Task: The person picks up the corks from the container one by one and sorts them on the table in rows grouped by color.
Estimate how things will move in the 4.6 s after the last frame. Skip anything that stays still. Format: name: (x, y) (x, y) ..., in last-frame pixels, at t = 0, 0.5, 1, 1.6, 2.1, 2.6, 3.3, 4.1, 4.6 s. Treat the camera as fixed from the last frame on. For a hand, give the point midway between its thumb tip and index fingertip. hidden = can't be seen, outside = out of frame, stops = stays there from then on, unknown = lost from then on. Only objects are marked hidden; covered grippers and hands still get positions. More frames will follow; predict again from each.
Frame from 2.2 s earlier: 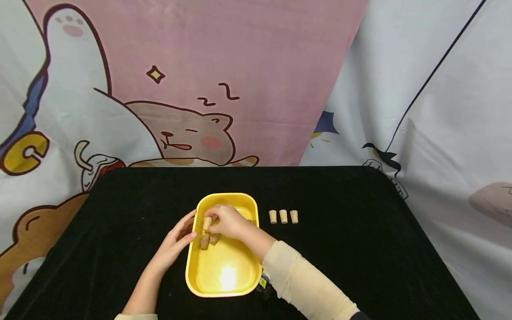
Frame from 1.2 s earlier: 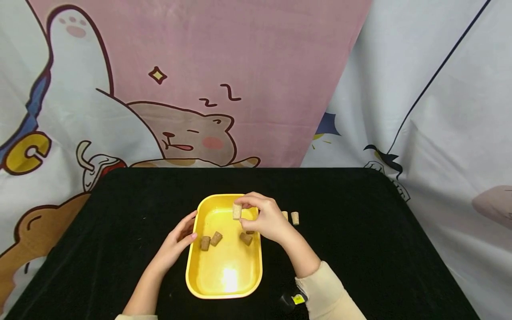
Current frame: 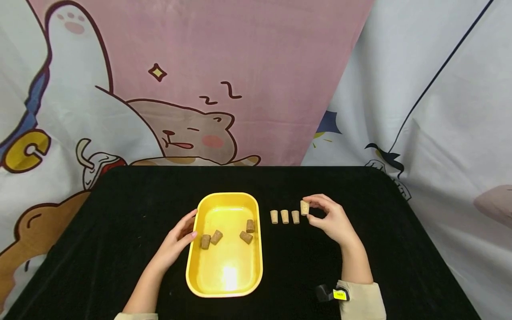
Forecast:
right hand: (312, 209) (315, 214) (314, 216) (314, 215) (310, 206) (278, 211) (228, 234) (211, 242) (209, 246)

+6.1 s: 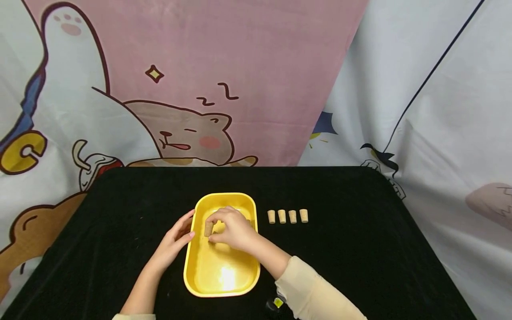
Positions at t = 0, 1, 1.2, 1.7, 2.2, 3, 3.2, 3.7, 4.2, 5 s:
brown cork: (208, 228) (244, 226) (255, 227) (273, 228) (274, 234) stops
right hand: (212, 233) (248, 229) (259, 231) (279, 231) (279, 235) (280, 236) (279, 235) (276, 232) (258, 237) (223, 239)

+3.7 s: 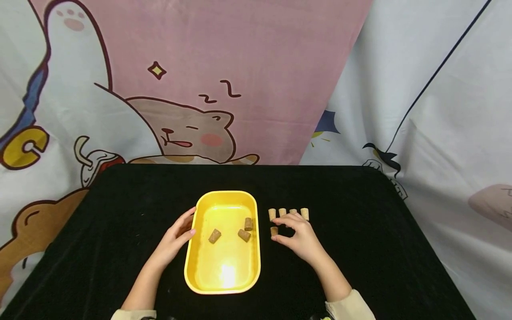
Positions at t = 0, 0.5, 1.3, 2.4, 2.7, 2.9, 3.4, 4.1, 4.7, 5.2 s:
right hand: (277, 231) (259, 235) (224, 237) (216, 239) (215, 242) (216, 244) (216, 244) (216, 244) (214, 245) (218, 240)

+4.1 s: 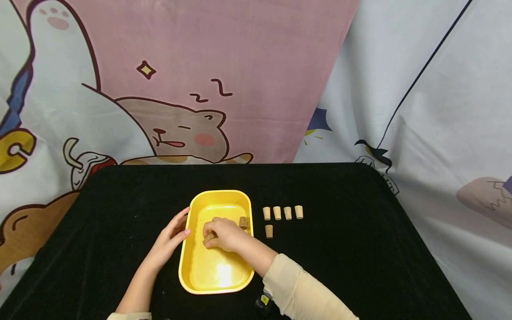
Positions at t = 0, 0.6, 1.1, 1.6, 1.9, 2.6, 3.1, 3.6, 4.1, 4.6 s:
brown cork: (209, 238) (207, 238) (210, 235) (225, 232) (237, 230) (272, 224) (282, 224) (281, 229) stops
right hand: (210, 244) (209, 245) (212, 240) (228, 237) (240, 234) (275, 227) (285, 225) stops

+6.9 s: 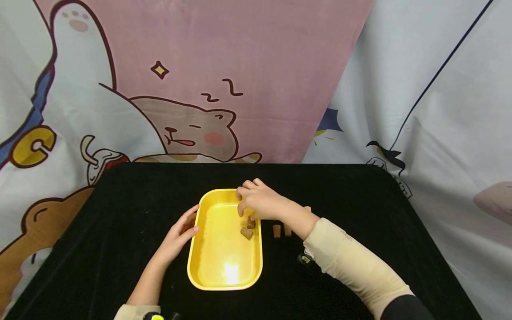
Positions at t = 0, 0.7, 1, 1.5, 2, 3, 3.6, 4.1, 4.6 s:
brown cork: (251, 223) (249, 224) (248, 225) (247, 224) (246, 224) (247, 221) (244, 219) (241, 215) (240, 213)

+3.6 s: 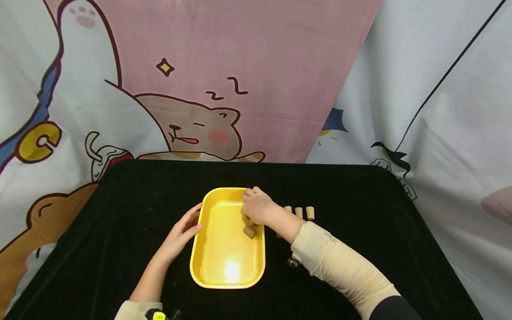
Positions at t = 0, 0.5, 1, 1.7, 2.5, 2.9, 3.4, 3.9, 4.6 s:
brown cork: (247, 219) (244, 215) (243, 212) (252, 206) (279, 209) (290, 212) (298, 218) (304, 227) (303, 230)
right hand: (254, 224) (251, 221) (247, 217) (255, 207) (283, 209) (291, 211) (301, 216) (308, 223) (307, 226)

